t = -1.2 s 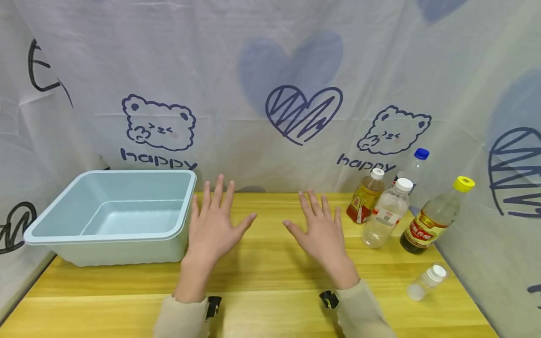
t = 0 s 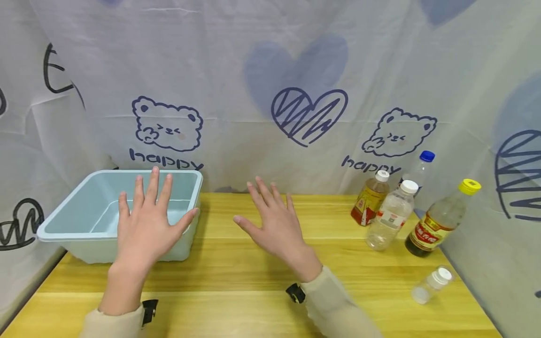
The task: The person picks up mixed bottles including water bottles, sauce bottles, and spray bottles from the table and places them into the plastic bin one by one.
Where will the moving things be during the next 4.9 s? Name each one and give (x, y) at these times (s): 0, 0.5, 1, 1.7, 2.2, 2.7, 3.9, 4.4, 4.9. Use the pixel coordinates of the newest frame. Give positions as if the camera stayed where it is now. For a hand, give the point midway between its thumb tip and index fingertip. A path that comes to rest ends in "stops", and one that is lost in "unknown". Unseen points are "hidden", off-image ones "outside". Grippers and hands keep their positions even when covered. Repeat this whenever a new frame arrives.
light blue plastic bin: (125, 215) (125, 215) (125, 215) (125, 215) (125, 215) (128, 216) (146, 217) (158, 219) (173, 221)
left hand: (186, 191) (163, 198) (133, 205) (94, 206) (80, 205) (79, 206) (99, 210) (112, 213) (126, 213)

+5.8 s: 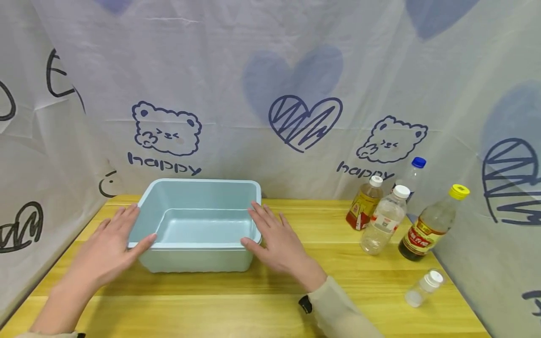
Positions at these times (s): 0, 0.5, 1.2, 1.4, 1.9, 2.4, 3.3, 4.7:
light blue plastic bin: (197, 224) (217, 226) (248, 231) (255, 233) (270, 237) (281, 239) stops
left hand: (151, 217) (172, 220) (200, 229) (207, 232) unknown
right hand: (246, 221) (266, 222) (296, 229) (304, 231) (320, 234) unknown

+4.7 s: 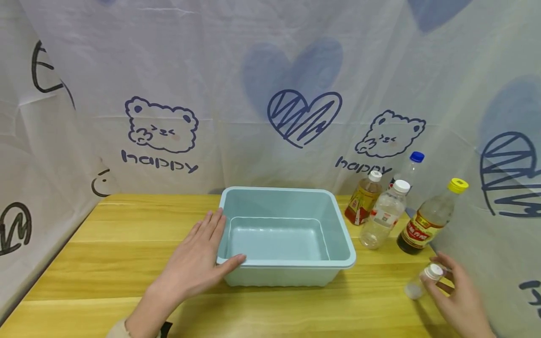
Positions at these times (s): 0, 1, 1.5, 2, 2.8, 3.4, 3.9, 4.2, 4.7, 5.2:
small clear white-capped bottle: (423, 283) (421, 282) (415, 273) (405, 260) (389, 240) (382, 221) (363, 206) (348, 198) (324, 192) (296, 187)
right hand: (419, 258) (417, 260) (413, 252) (405, 240) (389, 219) (383, 202) (365, 188) (349, 183) (321, 176) (294, 172)

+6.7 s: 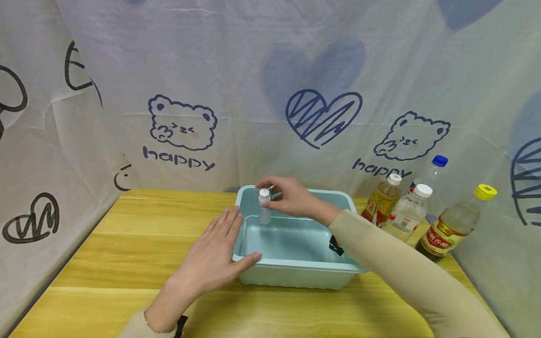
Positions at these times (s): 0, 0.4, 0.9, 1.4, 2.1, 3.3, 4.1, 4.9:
small clear white-capped bottle: (265, 207) (259, 217) (257, 220) stops
right hand: (258, 195) (255, 205) (252, 210) (251, 208) (254, 201) (293, 170) (350, 159) (403, 174)

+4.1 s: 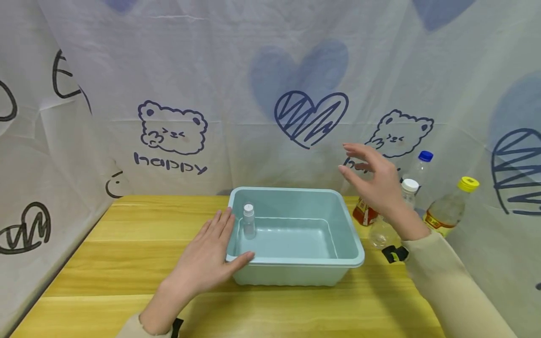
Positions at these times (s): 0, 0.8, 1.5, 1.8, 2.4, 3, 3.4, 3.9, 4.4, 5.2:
clear water bottle with red and white label: (393, 216) (393, 216) (393, 216) (393, 216) (393, 216) (392, 213) (397, 209) (404, 195) (400, 182) (368, 166)
right hand: (337, 158) (389, 171) (406, 189) (402, 195) (396, 197) (395, 195) (401, 193) (409, 183) (408, 171) (376, 153)

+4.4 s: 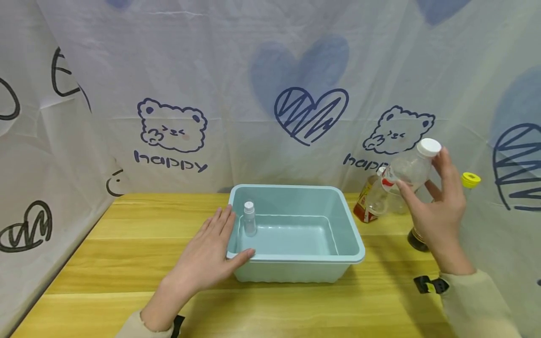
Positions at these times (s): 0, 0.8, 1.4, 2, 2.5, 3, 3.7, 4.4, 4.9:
clear water bottle with red and white label: (401, 178) (369, 162) (342, 161) (309, 165) (289, 172) (275, 185) (273, 198) (268, 205) (269, 206)
right hand: (409, 168) (377, 149) (348, 147) (314, 147) (290, 152) (271, 166) (267, 177) (267, 185) (268, 185)

